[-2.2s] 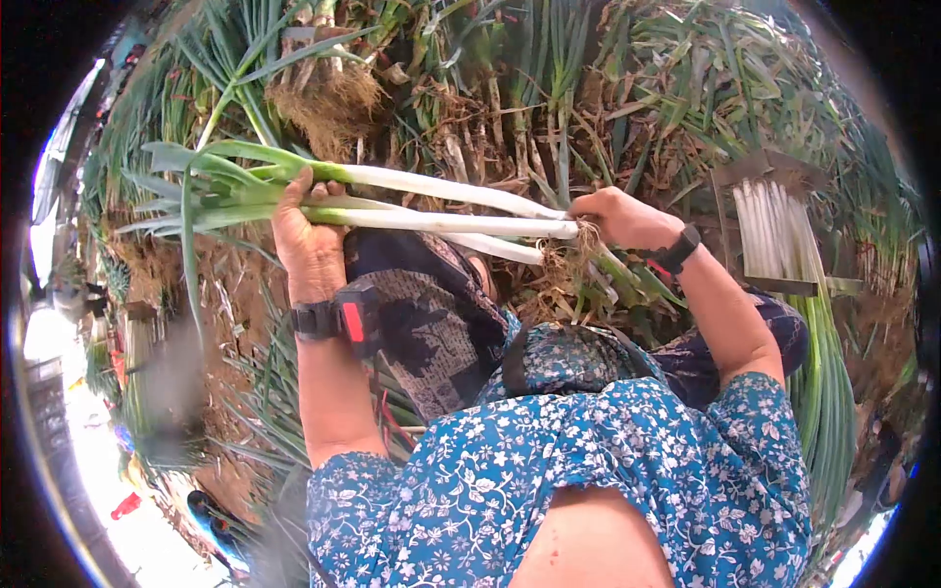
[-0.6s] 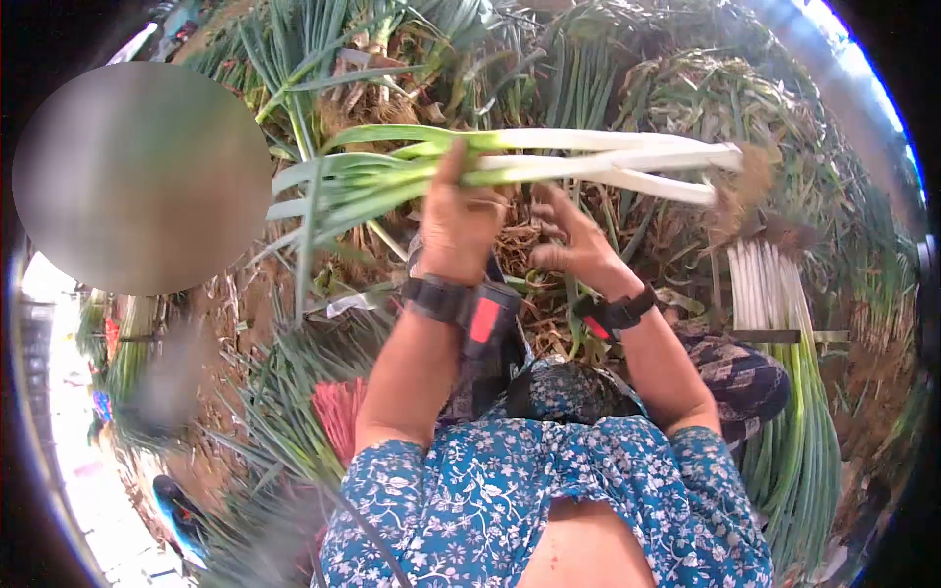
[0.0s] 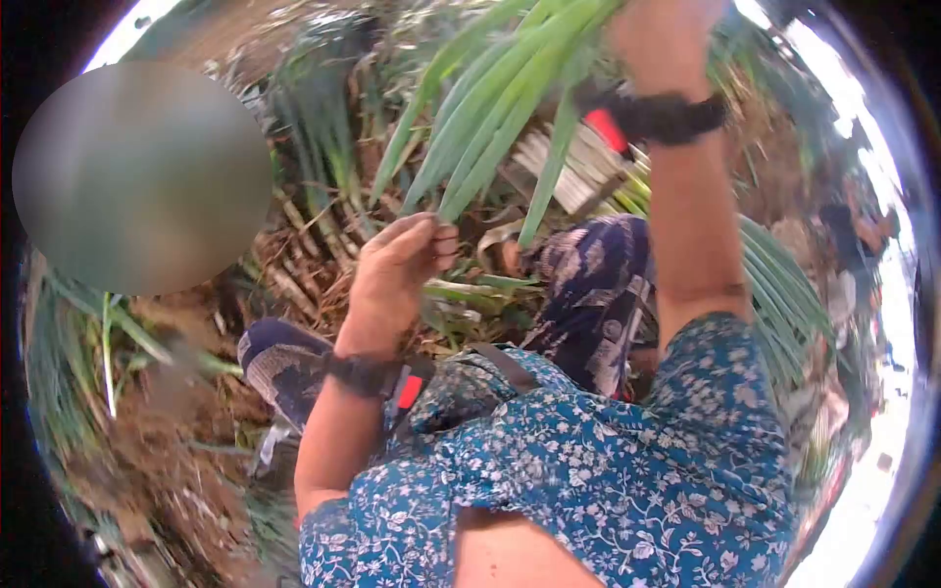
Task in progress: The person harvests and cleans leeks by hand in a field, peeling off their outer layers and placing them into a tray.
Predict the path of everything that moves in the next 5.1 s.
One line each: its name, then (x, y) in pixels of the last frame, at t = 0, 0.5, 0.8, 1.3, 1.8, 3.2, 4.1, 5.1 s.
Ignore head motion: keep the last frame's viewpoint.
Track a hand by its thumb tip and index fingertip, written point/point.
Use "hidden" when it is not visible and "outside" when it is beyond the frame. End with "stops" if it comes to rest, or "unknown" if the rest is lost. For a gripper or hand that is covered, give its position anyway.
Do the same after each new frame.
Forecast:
bunch of peeled leeks: (566, 37) hidden (704, 170) (672, 187) (670, 185) (670, 183) (670, 183) hidden
left hand: (423, 223)/(438, 217) (464, 219)/(471, 219) (447, 248)/(451, 246) (460, 247)/(465, 247) (457, 245)/(463, 244) (584, 174)/(604, 141) (581, 191)/(599, 165) (430, 181)/(426, 182)

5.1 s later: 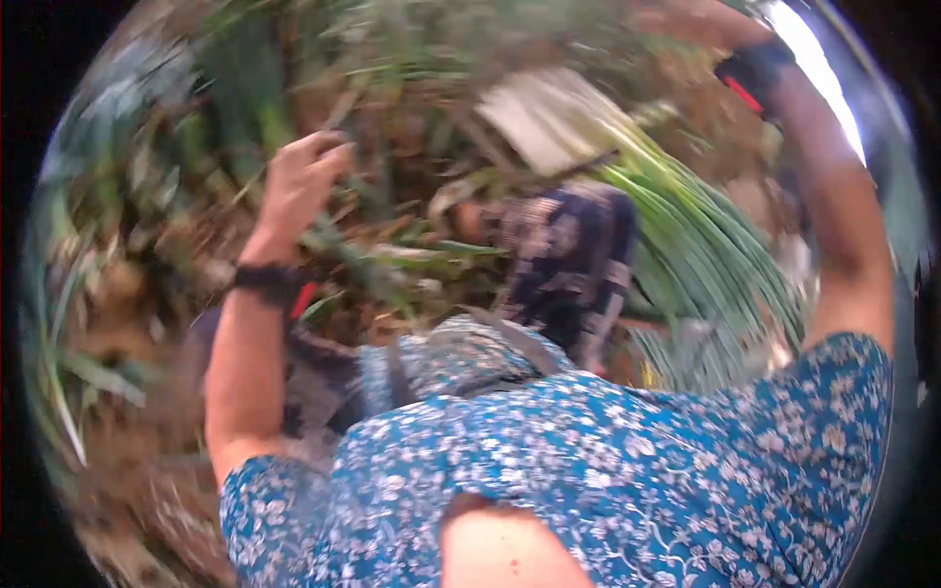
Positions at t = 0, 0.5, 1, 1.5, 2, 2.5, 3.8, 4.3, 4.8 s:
thick leek with broad leaves: hidden (353, 100) (353, 100) (332, 95) (366, 76) (303, 62) (162, 256) (185, 163) (204, 157)
slender leek: hidden (330, 103) (330, 103) (330, 103) (341, 89) (300, 173) (242, 400) stops
left hand: (344, 146)/(342, 141) (213, 215)/(222, 208) (235, 143)/(247, 146) (252, 143)/(263, 145) (296, 129)/(307, 131) (281, 84)/(292, 80) (136, 276)/(146, 259) (274, 268)/(263, 237) (161, 255)/(178, 214)
right hand: (640, 28)/(641, 28) (384, 202)/(382, 201) (423, 155)/(423, 152) (346, 166)/(348, 171) (401, 150)/(400, 141) (396, 186)/(401, 170) (406, 260)/(383, 206) (368, 234)/(371, 241) (393, 269)/(395, 253)

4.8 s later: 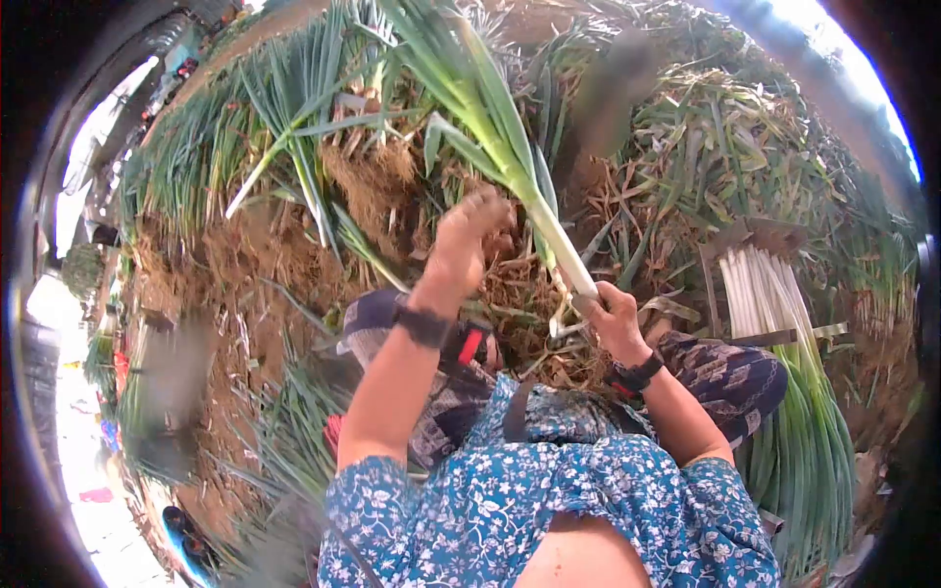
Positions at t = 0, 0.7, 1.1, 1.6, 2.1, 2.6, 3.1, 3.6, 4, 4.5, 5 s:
thick leek with broad leaves: (520, 184) (469, 235) (429, 237) (429, 246) (441, 246) (378, 234) (372, 254) (382, 239) (395, 227) (443, 220) (438, 222)
slender leek: (547, 247) (547, 247) (547, 247) (547, 247) (547, 247) (547, 247) (547, 247) (532, 207) (535, 193) (454, 237) (445, 203)
left hand: (491, 202)/(501, 195) (482, 211)/(483, 211) (431, 210)/(432, 212) (425, 216)/(429, 214) (439, 211)/(454, 233) (362, 191)/(359, 211) (352, 216)/(354, 229) (372, 208)/(382, 216) (400, 205)/(402, 199) (468, 190)/(467, 191) (452, 186)/(446, 187)
right hand: (578, 302)/(579, 298) (490, 249)/(478, 223) (615, 318)/(613, 301) (506, 309)/(512, 294) (524, 310)/(523, 307) (618, 295)/(623, 294) (646, 342)/(648, 343) (537, 325)/(544, 318) (582, 311)/(578, 298) (584, 336)/(562, 309) (491, 241)/(476, 216)

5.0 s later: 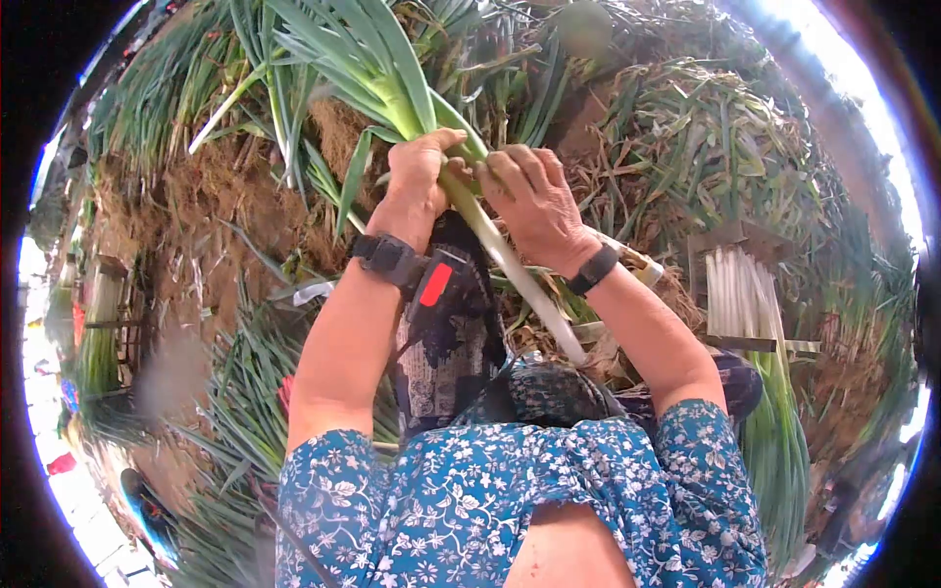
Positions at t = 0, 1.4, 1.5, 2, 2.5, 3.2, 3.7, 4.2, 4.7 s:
thick leek with broad leaves: (441, 171) (400, 181) (398, 183) (392, 188) (355, 193) (374, 193) (417, 183) (362, 194) (399, 184)
slender leek: (473, 147) (466, 180) (459, 188) (461, 192) (408, 186) (444, 204) (469, 180) (381, 165) (451, 161)
left hand: (460, 130)/(452, 131) (422, 135)/(414, 134) (419, 139)/(416, 133) (407, 143)/(397, 129) (366, 166)/(368, 145) (390, 163)/(387, 145) (443, 140)/(432, 127) (369, 149)/(360, 148) (420, 140)/(413, 135)
right hand: (500, 203)/(488, 170) (511, 254)/(528, 247) (515, 252)/(522, 266) (560, 231)/(569, 239) (547, 259)/(559, 226) (503, 252)/(500, 254) (461, 176)/(458, 152) (633, 276)/(635, 263) (505, 236)/(526, 223)

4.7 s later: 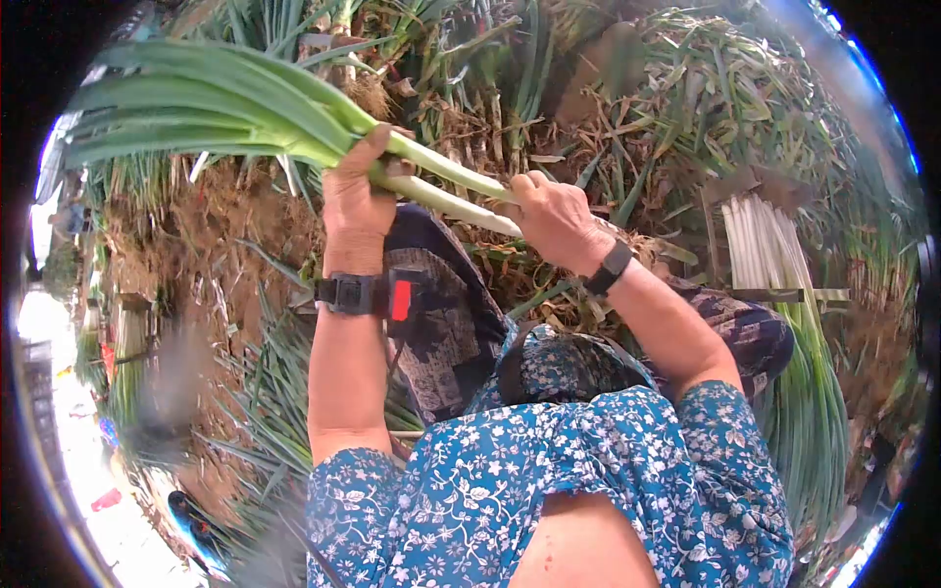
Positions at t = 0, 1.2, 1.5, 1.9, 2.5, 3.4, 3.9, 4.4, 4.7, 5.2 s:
thick leek with broad leaves: (376, 175) (403, 169) (404, 175) (333, 190) (307, 207) (309, 209) (320, 198) (375, 145) (575, 144) hidden
slender leek: (391, 141) (423, 141) (422, 152) (342, 160) (324, 179) (328, 178) (336, 168) (379, 121) (595, 119) hidden
left hand: (388, 128)/(383, 124) (422, 139)/(426, 120) (422, 157)/(429, 129) (341, 159)/(332, 148) (309, 167)/(305, 172) (294, 180)/(294, 188) (314, 163)/(308, 173) (371, 112)/(380, 100) (577, 126)/(588, 113) (717, 217)/(724, 213)
right hand: (501, 211)/(521, 193) (520, 206)/(521, 208) (540, 213)/(542, 217) (656, 237)/(660, 240) (556, 202)/(545, 196) (578, 219)/(575, 187) (599, 226)/(601, 184) (580, 264)/(574, 220) (620, 152)/(620, 91) unknown

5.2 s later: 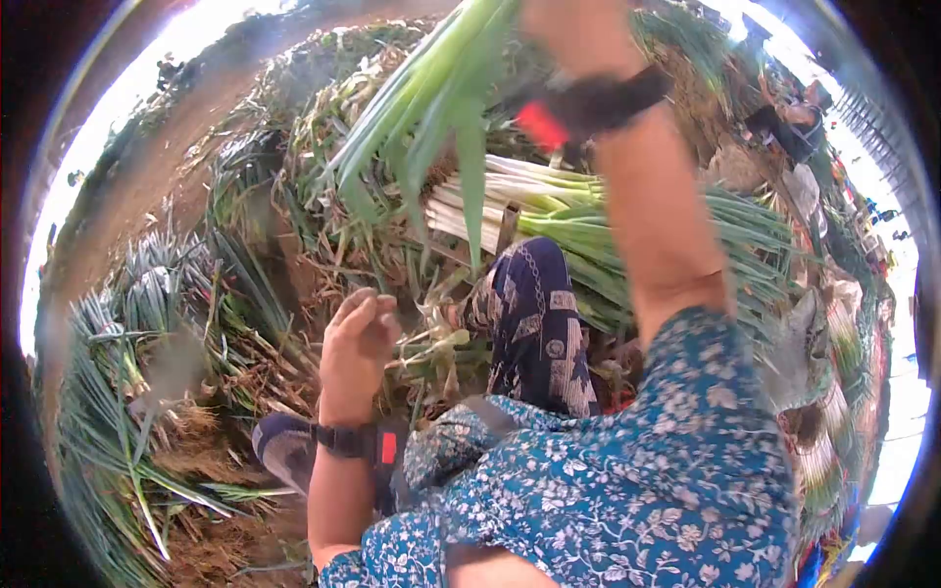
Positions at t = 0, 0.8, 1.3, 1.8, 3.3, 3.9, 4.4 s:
thick leek with broad leaves: (473, 51) (564, 198) (573, 199) (559, 217) (540, 227) stops
slender leek: (456, 37) (565, 184) (572, 181) (567, 178) (576, 157) (585, 171) (571, 167)
left hand: (367, 303)/(371, 292) (399, 311)/(402, 308) (406, 315)/(409, 313) (393, 332)/(395, 330) (411, 336)/(413, 336) (418, 336)/(421, 336) (430, 329)/(432, 331)
right hand: outside (550, 196)/(557, 177) (579, 201)/(579, 200) (573, 218)/(574, 209) (588, 165)/(582, 158) (591, 175)/(593, 170) (576, 171)/(584, 167)

